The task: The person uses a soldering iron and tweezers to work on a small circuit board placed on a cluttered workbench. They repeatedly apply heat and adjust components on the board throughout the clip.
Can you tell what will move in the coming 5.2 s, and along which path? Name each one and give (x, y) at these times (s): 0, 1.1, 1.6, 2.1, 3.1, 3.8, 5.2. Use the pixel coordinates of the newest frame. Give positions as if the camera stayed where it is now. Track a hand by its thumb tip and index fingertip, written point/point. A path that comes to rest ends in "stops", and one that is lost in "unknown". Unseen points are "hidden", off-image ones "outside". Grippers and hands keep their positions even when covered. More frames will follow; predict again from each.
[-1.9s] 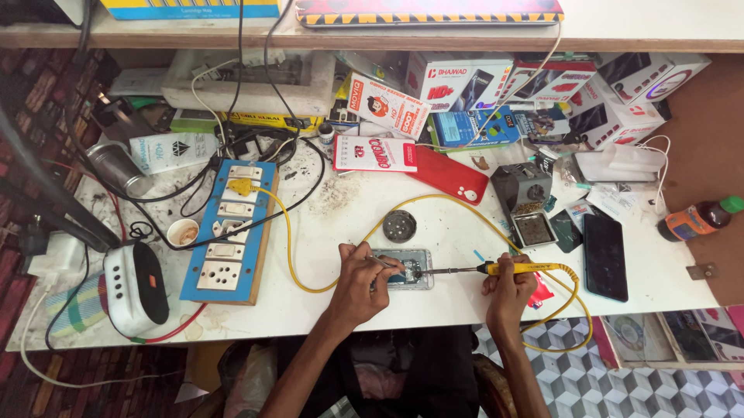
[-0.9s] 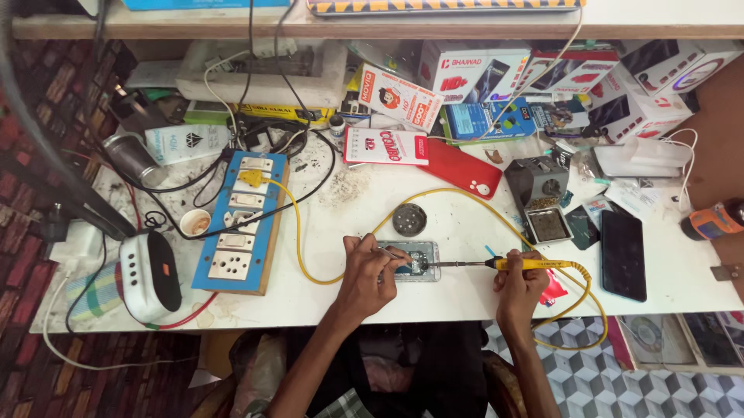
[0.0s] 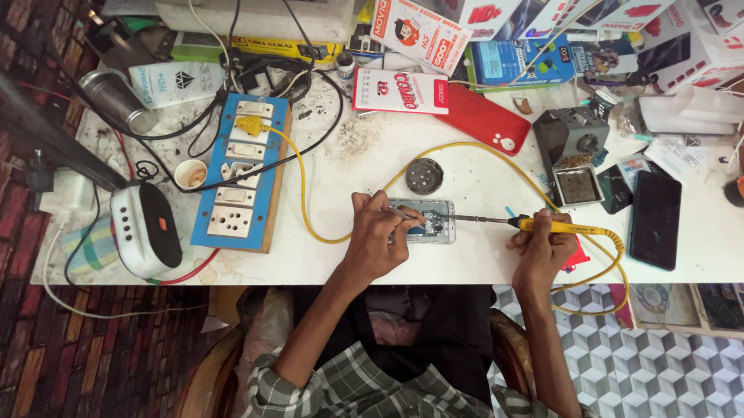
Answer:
yellow soldering iron: (525, 224) (521, 221) (521, 225) (517, 227) (503, 264) (505, 275) (532, 229)
right hand: (545, 210)/(538, 224) (540, 205)/(531, 220) (541, 211)/(533, 223) (533, 217)/(524, 233) (521, 260)/(518, 272) (524, 270)/(520, 282) (555, 214)/(545, 230)

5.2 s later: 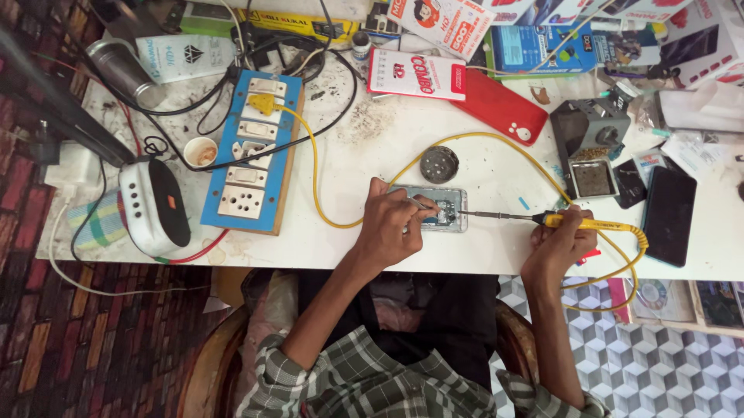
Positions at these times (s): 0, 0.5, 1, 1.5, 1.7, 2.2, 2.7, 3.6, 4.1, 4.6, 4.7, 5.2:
yellow soldering iron: (551, 221) (544, 218) (543, 218) (538, 215) (540, 216) (539, 215) (548, 218) (541, 218) (549, 216) (549, 258) (541, 262) (516, 265)
right hand: (576, 207)/(564, 222) (570, 205)/(557, 219) (566, 203)/(555, 219) (563, 199)/(551, 215) (567, 201)/(553, 217) (564, 200)/(551, 215) (575, 204)/(562, 221) (564, 202)/(554, 218) (578, 202)/(560, 219) (563, 259)/(548, 261) (556, 267)/(539, 265) (531, 268)/(519, 269)

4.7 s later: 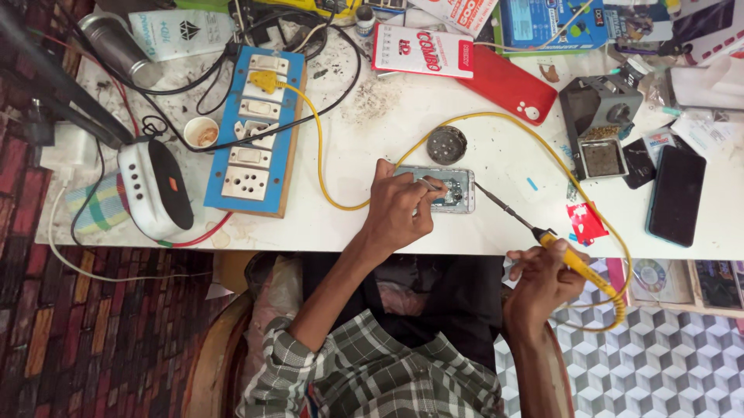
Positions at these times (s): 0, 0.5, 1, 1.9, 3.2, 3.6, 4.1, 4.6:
yellow soldering iron: (548, 240) (521, 244) (513, 248) (516, 255) (521, 231) (511, 253) (515, 258) (605, 212)
right hand: (563, 245)/(545, 244) (536, 247)/(524, 248) (524, 249)/(520, 253) (529, 255)/(533, 265) (539, 225)/(540, 244) (528, 247)/(531, 266) (535, 254)/(534, 269) (649, 220)/(616, 214)

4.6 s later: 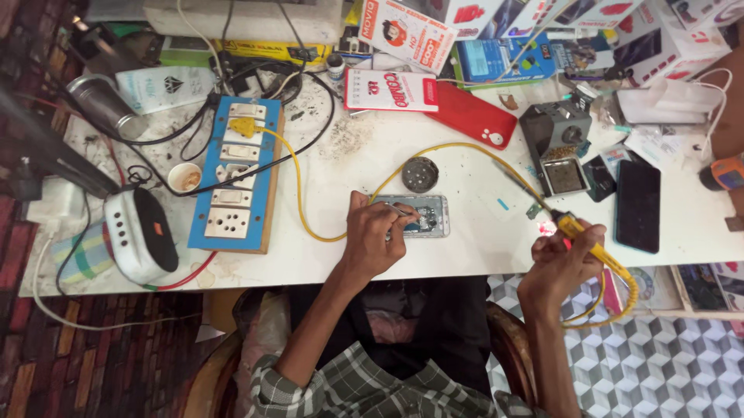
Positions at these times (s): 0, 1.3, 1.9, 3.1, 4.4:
yellow soldering iron: (566, 224) (525, 224) (519, 223) stops
right hand: (605, 229)/(576, 226) (552, 208)/(536, 219) (541, 205)/(526, 217) stops

